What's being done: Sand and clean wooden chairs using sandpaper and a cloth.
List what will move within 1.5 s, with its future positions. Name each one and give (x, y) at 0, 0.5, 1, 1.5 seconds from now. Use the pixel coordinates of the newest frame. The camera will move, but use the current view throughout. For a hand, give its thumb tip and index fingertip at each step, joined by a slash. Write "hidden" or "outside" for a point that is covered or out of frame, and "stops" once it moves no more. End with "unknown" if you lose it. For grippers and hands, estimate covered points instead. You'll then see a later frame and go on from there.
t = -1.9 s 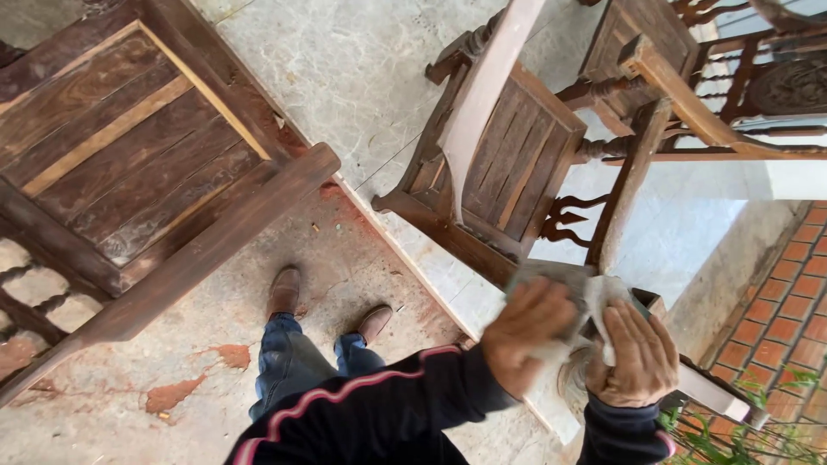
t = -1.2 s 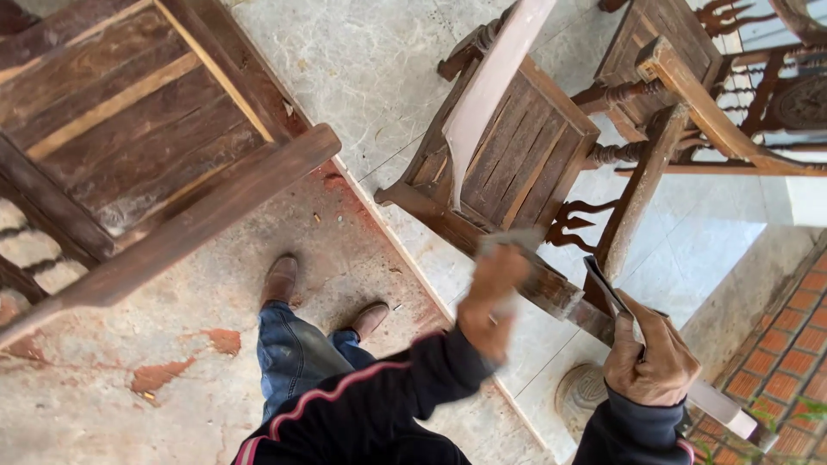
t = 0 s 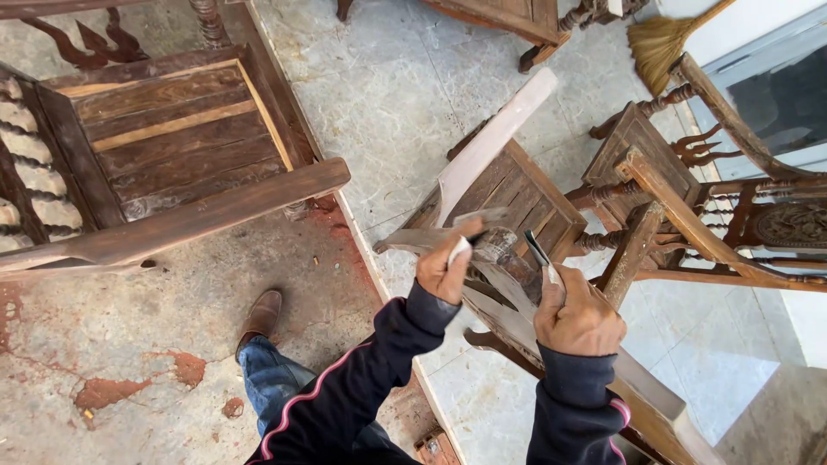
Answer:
dark gray sandpaper: (476, 226) (469, 220) (469, 222) (458, 223)
left hand: (465, 248)/(472, 224) (439, 220)/(444, 217) (457, 242)/(450, 207) (445, 239)/(448, 220)

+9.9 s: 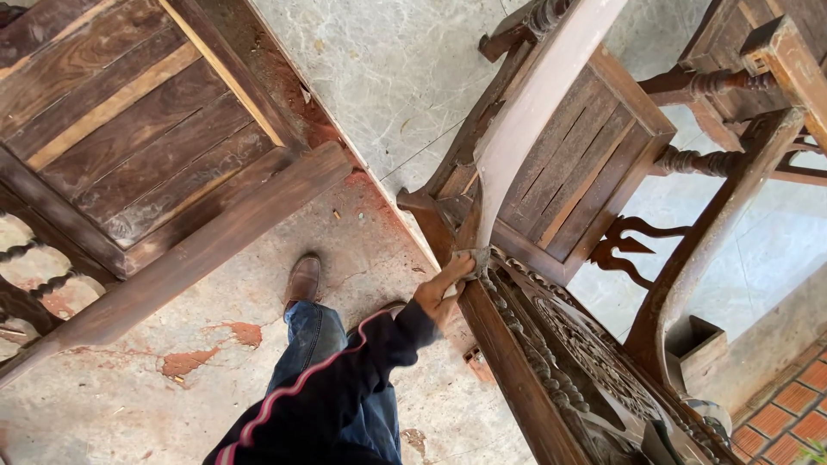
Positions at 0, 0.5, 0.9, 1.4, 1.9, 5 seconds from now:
dark gray sandpaper: (470, 264) (525, 371) (529, 407) outside (531, 438) (463, 232)
folded white sandpaper: hidden (659, 421) outside outside outside hidden
left hand: (461, 291)/(469, 264) (491, 432)/(511, 355) (496, 435)/(516, 383) outside outside/(531, 451) (460, 243)/(463, 222)

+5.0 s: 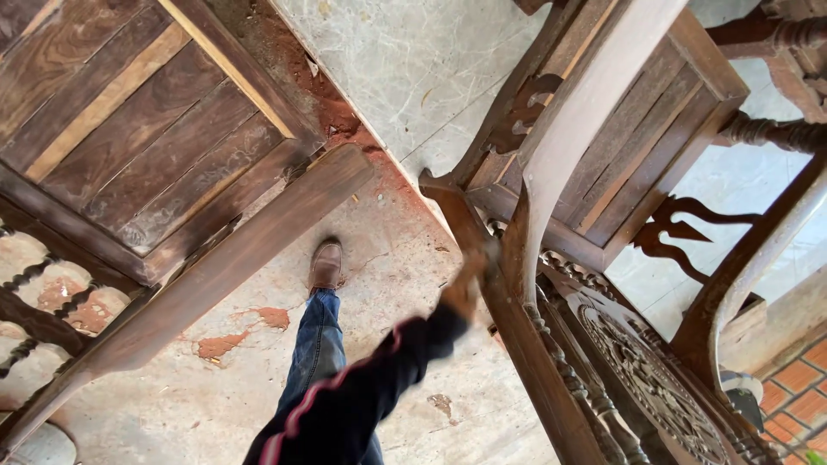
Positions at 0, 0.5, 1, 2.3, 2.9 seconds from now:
dark gray sandpaper: (488, 262) (547, 340) outside outside outside
left hand: (485, 275)/(487, 251) (508, 383)/(528, 338) outside outside outside

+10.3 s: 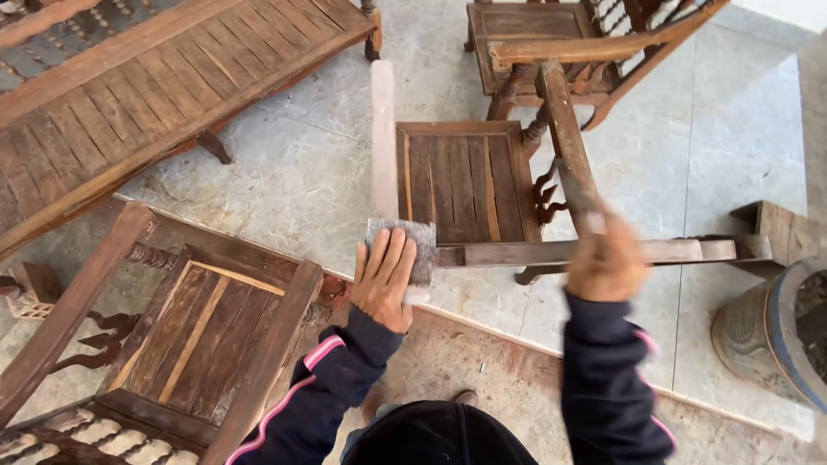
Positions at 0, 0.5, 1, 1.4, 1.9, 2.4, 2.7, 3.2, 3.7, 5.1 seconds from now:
dark gray sandpaper: (406, 251) (420, 241) (426, 244) (427, 247) (419, 247) (424, 241) (387, 229) (391, 252) (391, 246) (525, 243)
folded white sandpaper: (593, 220) (516, 240) (520, 245) (521, 245) (482, 239) (497, 234) (510, 251) (455, 253) (462, 250) (576, 227)
left hand: (406, 287)/(409, 243) (427, 272)/(431, 238) (423, 268)/(435, 236) (427, 268)/(436, 234) (426, 270)/(434, 237) (400, 266)/(418, 230) (382, 254)/(374, 209) (369, 260)/(384, 220) (374, 256)/(384, 220) (512, 273)/(535, 234)
right hand: (588, 220)/(596, 195) (499, 271)/(499, 246) (518, 279)/(510, 250) (512, 272)/(505, 254) (485, 260)/(471, 237) (505, 271)/(489, 238) (517, 288)/(499, 263) (462, 276)/(455, 255) (465, 285)/(460, 254) (577, 266)/(577, 231)

